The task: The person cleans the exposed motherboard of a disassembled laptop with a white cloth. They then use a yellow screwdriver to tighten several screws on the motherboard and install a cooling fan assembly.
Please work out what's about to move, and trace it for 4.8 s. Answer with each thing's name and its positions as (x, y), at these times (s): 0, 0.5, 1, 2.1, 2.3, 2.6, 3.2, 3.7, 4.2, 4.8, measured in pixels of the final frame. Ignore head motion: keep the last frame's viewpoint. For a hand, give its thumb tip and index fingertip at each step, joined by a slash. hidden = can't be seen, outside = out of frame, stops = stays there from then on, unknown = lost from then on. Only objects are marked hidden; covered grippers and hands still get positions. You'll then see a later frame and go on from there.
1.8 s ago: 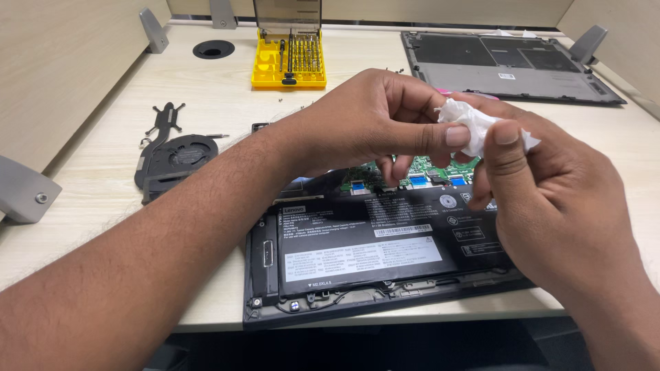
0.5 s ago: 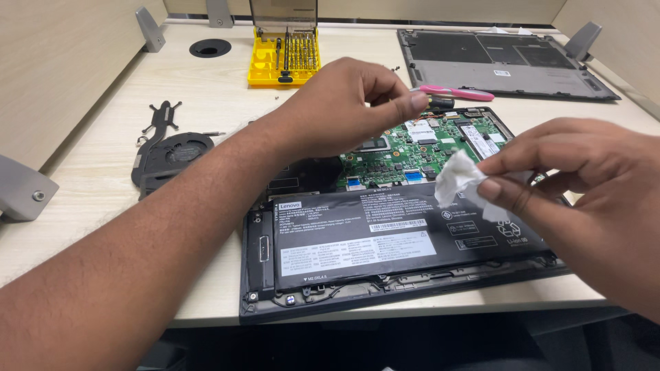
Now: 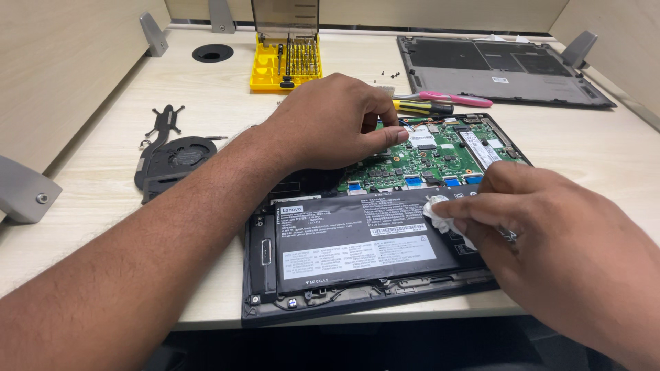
crumpled white cloth: (443, 217) (489, 208) (419, 245) (479, 139) (483, 147) (489, 156) (471, 133) (484, 153) (517, 153) (493, 128)
left hand: (401, 142)/(383, 124) (371, 127)/(371, 117) (368, 122)/(368, 117) (373, 134)/(369, 119) stops
right hand: (461, 231)/(447, 218) (501, 222)/(491, 204) (446, 263)/(424, 249) (471, 146)/(475, 132) (482, 157)/(480, 145) (490, 165)/(489, 160) (474, 142)/(471, 134) (491, 160)/(480, 153) (521, 156)/(511, 148) (495, 139)/(493, 133)

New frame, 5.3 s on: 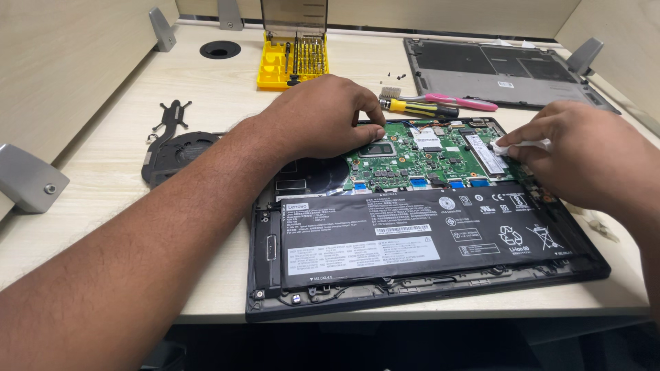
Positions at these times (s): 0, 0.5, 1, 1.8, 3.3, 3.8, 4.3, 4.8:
crumpled white cloth: (511, 146) (532, 120) (514, 138) (499, 106) (497, 114) (497, 114) (499, 111) (518, 101)
right hand: (516, 156)/(505, 150) (534, 126)/(544, 110) (515, 148)/(522, 145) (502, 115)/(517, 114) (503, 127)/(493, 111) (489, 122)/(491, 109) (508, 115)/(493, 109) (510, 106)/(515, 105)

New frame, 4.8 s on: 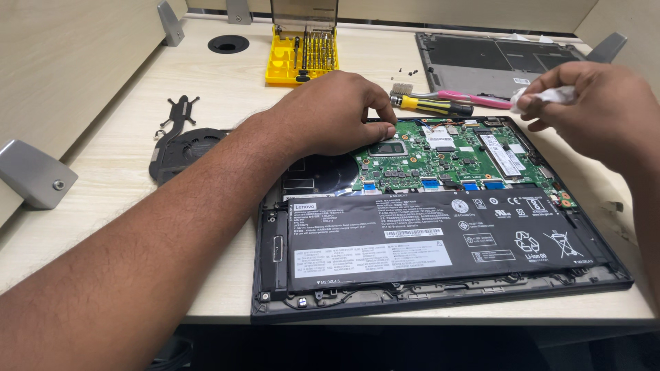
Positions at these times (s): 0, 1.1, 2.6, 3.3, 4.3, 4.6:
crumpled white cloth: (534, 99) (527, 97) (539, 70) (543, 86) (515, 107) (511, 112)
right hand: (526, 104)/(531, 103) (506, 105)/(499, 88) (524, 67)/(528, 62) (517, 87)/(513, 88) (522, 116)/(516, 96) (511, 120)/(514, 106)

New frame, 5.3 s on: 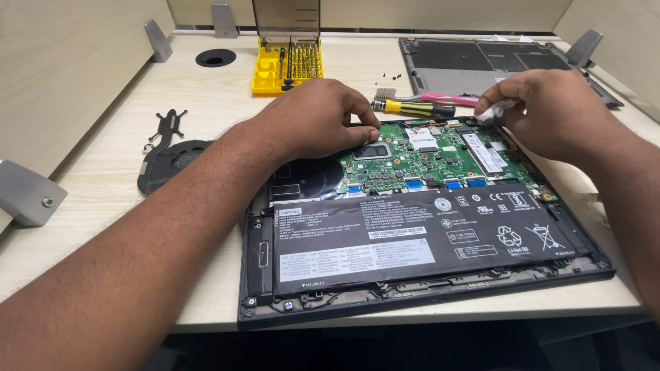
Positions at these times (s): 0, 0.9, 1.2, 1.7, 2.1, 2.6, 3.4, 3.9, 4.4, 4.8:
crumpled white cloth: (494, 111) (492, 106) (514, 94) (513, 93) (486, 108) (487, 106) (492, 104) (507, 88) (516, 83) (505, 90)
right hand: (501, 119)/(482, 108) (494, 119)/(494, 97) (512, 97)/(514, 79) (512, 101)/(508, 76) (495, 117)/(480, 96) (501, 113)/(491, 91) (497, 108)/(503, 95) (507, 87)/(502, 78) (491, 97)/(507, 83) (504, 98)/(505, 74)

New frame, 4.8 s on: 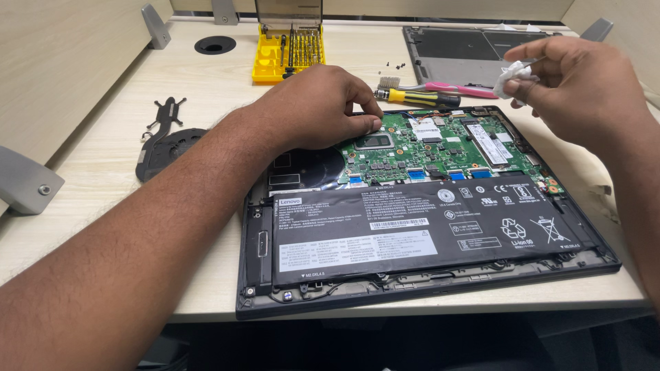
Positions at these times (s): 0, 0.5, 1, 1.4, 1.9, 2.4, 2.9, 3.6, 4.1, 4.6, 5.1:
crumpled white cloth: (513, 78) (499, 96) (489, 92) (517, 74) (502, 85) (487, 101) (487, 92) (487, 73) (444, 106) (455, 105) (471, 92)
left hand: (379, 128)/(372, 117) (379, 129)/(373, 117) (376, 129)/(375, 118) (379, 129)/(374, 118) (379, 129)/(374, 118) (380, 129)/(374, 116) (378, 128)/(375, 118) (352, 108)/(346, 100) (357, 120)/(352, 111) (353, 123)/(348, 114) (352, 121)/(346, 112)
right hand: (512, 86)/(513, 62) (504, 97)/(503, 82) (495, 93)/(491, 81) (519, 76)/(526, 63) (502, 83)/(512, 76) (481, 104)/(496, 95) (483, 92)/(496, 80) (488, 64)/(490, 66) (441, 105)/(433, 91) (454, 106)/(451, 91) (474, 92)/(471, 77)

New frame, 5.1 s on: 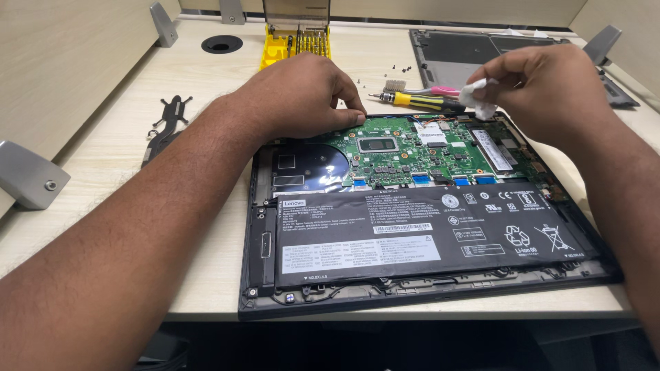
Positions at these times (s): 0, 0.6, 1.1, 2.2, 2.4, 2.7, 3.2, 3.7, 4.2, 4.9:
crumpled white cloth: (477, 98) (512, 74) (497, 147) (573, 153) (606, 144) (589, 170) (580, 192) (571, 199) (558, 199) (530, 146)
left hand: (358, 124)/(352, 115) (360, 125)/(354, 116) (358, 122)/(351, 114) (364, 118)/(353, 114) (373, 120)/(350, 112) (373, 123)/(351, 115) (374, 119)/(346, 119) (376, 120)/(346, 119) (367, 121)/(349, 117) (357, 120)/(352, 114)
right hand: (481, 98)/(478, 83) (505, 65)/(509, 60) (504, 140)/(499, 121) (573, 147)/(562, 135) (574, 158)/(591, 128) (588, 171)/(590, 167) (586, 198)/(572, 186) (572, 204)/(577, 201) (555, 206)/(571, 202) (529, 153)/(546, 148)

